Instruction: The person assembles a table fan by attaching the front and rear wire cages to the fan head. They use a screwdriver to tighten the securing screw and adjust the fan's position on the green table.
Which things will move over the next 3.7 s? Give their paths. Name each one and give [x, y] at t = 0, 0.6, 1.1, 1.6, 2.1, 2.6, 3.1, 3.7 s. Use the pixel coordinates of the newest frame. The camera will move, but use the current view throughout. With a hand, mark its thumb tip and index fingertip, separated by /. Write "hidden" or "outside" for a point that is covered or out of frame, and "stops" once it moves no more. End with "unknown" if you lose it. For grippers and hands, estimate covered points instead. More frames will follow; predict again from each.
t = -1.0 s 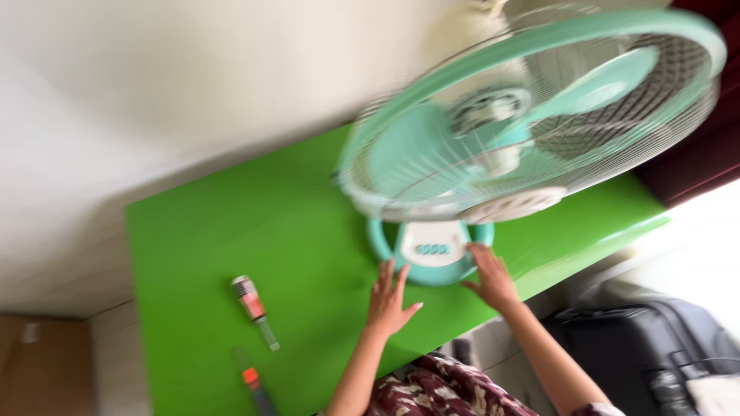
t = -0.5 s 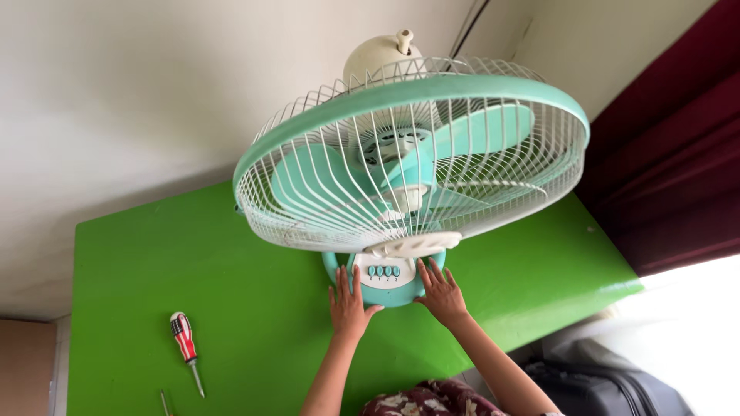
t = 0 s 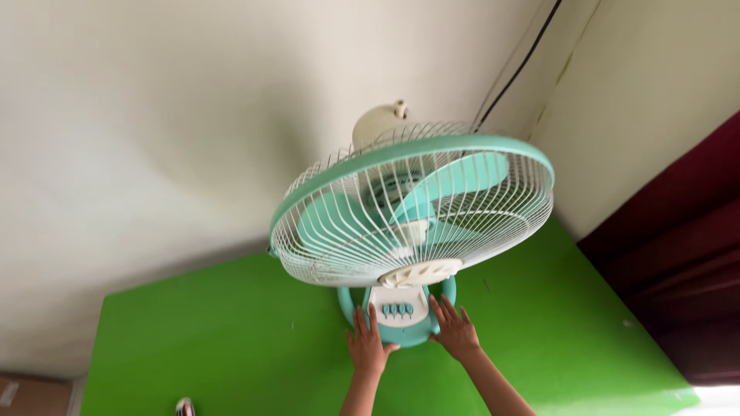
teal and white table fan: [407, 229] [398, 248] [393, 246] [400, 223] [404, 215] [402, 211] [405, 201] [406, 182]
left hand: [398, 346]/[369, 303] [309, 263]/[271, 225] [357, 222]/[315, 176] [312, 259]/[271, 226] [325, 262]/[304, 235] [330, 267]/[315, 243] [386, 339]/[372, 301] [390, 324]/[383, 285]
right hand: [427, 339]/[431, 295] [518, 243]/[562, 208] [438, 200]/[491, 145] [501, 226]/[520, 201] [466, 252]/[480, 227] [434, 268]/[455, 239] [412, 335]/[430, 289] [415, 317]/[428, 272]

